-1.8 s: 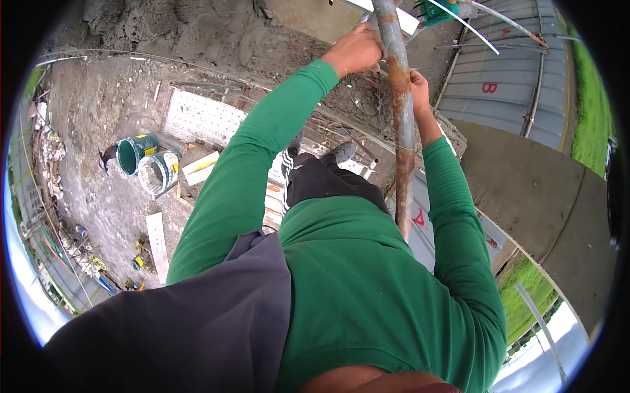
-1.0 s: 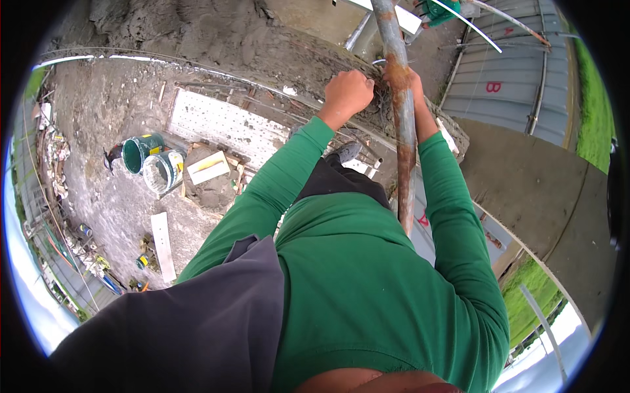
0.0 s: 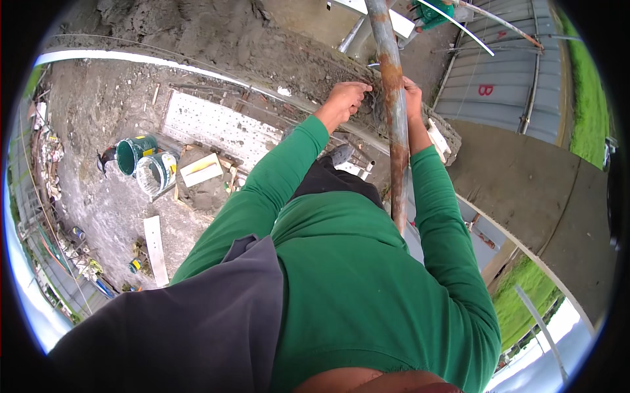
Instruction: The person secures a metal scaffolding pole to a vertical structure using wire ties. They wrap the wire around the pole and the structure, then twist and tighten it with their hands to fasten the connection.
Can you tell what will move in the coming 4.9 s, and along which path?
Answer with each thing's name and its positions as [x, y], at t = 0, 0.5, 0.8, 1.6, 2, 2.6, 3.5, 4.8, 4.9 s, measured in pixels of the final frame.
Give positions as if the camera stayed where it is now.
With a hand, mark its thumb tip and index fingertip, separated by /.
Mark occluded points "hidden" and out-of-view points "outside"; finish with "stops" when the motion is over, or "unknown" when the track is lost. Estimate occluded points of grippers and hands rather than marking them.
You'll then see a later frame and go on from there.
thin metal tie wire: [377, 90] [375, 92] [373, 96] [362, 90] [364, 90] [363, 83] [358, 79] [362, 91] [363, 92]
left hand: [363, 86]/[369, 89] [358, 111]/[354, 111] [356, 102]/[352, 105] [348, 90]/[351, 94] [348, 89]/[353, 89] [353, 79]/[353, 87] [354, 82]/[355, 90] [349, 96]/[347, 94] [350, 98]/[349, 96]
right hand: [391, 78]/[387, 75] [390, 71]/[387, 72] [394, 72]/[388, 73] [392, 75]/[385, 77] [396, 80]/[386, 80] [366, 58]/[374, 62] [361, 74]/[357, 69] [372, 84]/[370, 76] [371, 86]/[370, 77]

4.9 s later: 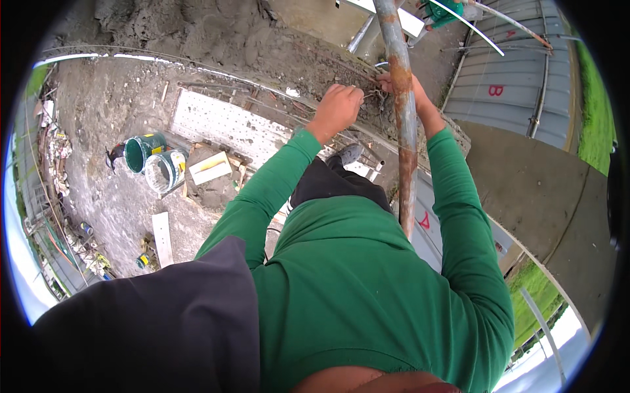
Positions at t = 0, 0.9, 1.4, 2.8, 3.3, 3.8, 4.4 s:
thin metal tie wire: [373, 93] [377, 104] [384, 94] [387, 93] [387, 93] [381, 95] [382, 102]
left hand: [360, 100]/[359, 97] [369, 121]/[370, 119] [366, 99]/[374, 96] [225, 161]/[224, 161] [259, 115]/[257, 114] [375, 98]/[374, 94] [378, 96]/[371, 95]
right hand: [381, 87]/[380, 78] [374, 84]/[386, 76] [405, 77]/[407, 73] [399, 137]/[418, 121] [418, 139]/[427, 135] [421, 138]/[424, 138] [398, 104]/[398, 100]

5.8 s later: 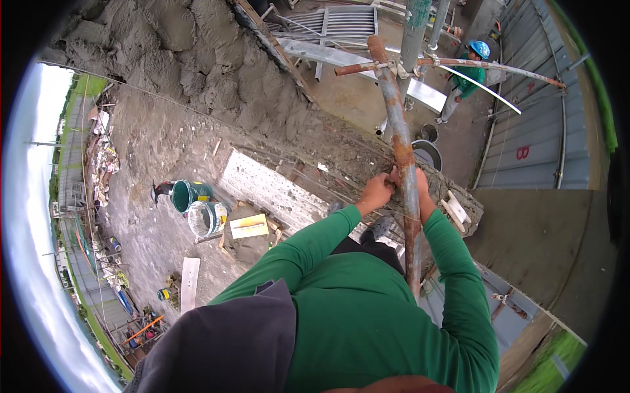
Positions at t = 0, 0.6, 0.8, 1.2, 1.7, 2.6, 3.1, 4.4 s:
left hand: [391, 185]/[390, 181] [402, 189]/[405, 191] [403, 191]/[404, 197] [388, 182]/[386, 184] [390, 175]/[388, 175] [399, 187]/[397, 186] [394, 177]/[392, 178] [391, 182]/[390, 183]
right hand: [393, 171]/[401, 174] [396, 167]/[405, 172] [399, 163]/[401, 169] [405, 165]/[399, 170] [403, 171]/[394, 174] [395, 172]/[392, 173] [397, 179]/[397, 180] [392, 165]/[395, 173]

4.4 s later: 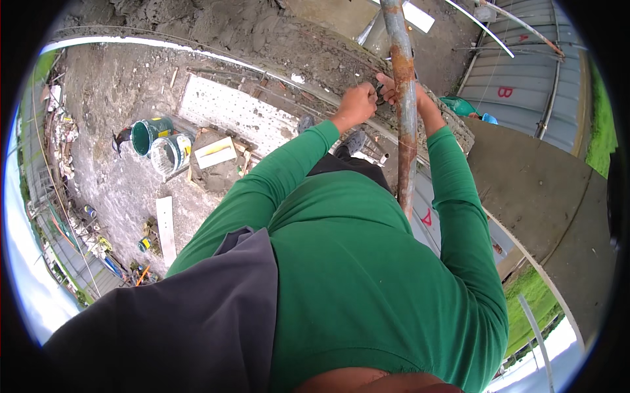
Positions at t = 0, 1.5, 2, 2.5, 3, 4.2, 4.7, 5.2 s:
thin metal tie wire: [379, 92] [381, 90] [378, 97] [370, 93] [383, 84] [382, 89] [378, 74] [372, 73]
left hand: [378, 97]/[376, 98] [381, 92]/[379, 94] [373, 99]/[368, 97] [366, 93]/[365, 91] [381, 75]/[374, 75] [372, 90]/[374, 83] [368, 77]/[362, 76] [354, 76]/[349, 77]
right hand: [380, 79]/[383, 87] [380, 98]/[379, 104] [370, 90]/[375, 105] [369, 82]/[378, 97] [377, 97]/[379, 99] [387, 80]/[382, 86] [399, 93]/[403, 86] [389, 62]/[395, 59]

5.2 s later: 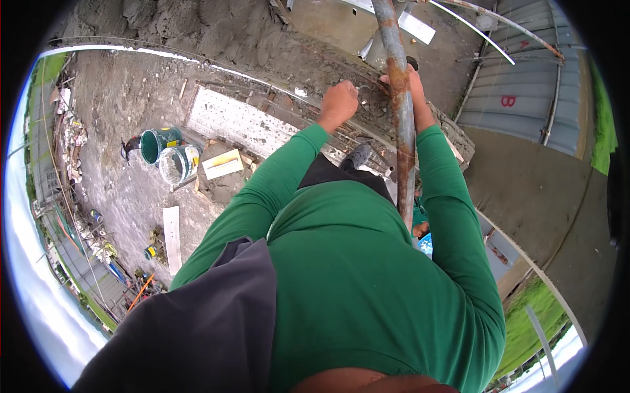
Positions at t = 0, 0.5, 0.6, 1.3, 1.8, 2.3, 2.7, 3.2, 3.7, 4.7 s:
left hand: [355, 90]/[350, 90] [285, 140]/[283, 141] [277, 148]/[276, 148] [234, 116]/[229, 119] [329, 53]/[327, 60] [292, 112]/[286, 113] [219, 123]/[216, 125] [273, 125]/[272, 124] [349, 62]/[337, 58] [347, 42]/[335, 44]
right hand: [390, 74]/[396, 71] [425, 92]/[426, 90] [434, 102]/[435, 99] [412, 145]/[426, 136] [418, 147]/[426, 146] [421, 147]/[425, 147] [424, 146]/[427, 144] [420, 150]/[425, 150] [416, 148]/[423, 149] [423, 223]/[433, 221]

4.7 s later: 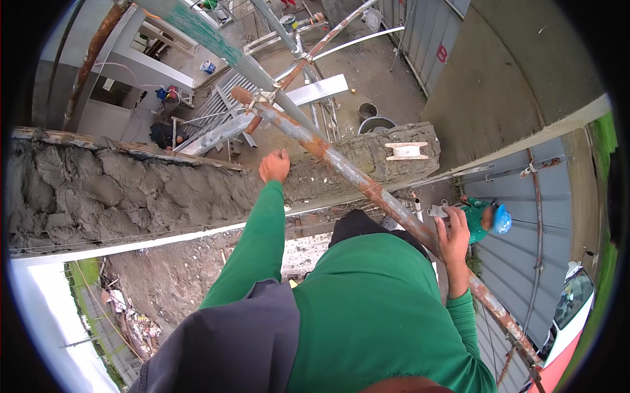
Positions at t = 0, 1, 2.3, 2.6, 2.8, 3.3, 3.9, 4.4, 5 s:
left hand: [284, 151]/[280, 159] [284, 155]/[282, 160] [285, 153]/[283, 157] [284, 153]/[282, 157] [284, 153]/[281, 157] [283, 153]/[280, 157] [282, 154]/[279, 158] [281, 151]/[279, 155] [275, 150]/[270, 150]
right hand: [437, 219]/[444, 209] [453, 234]/[457, 229] [454, 231]/[456, 230] [454, 230]/[456, 230] [453, 231]/[455, 231] [453, 232]/[454, 232] [451, 233]/[453, 233] [449, 232]/[451, 235] [446, 230]/[448, 237]

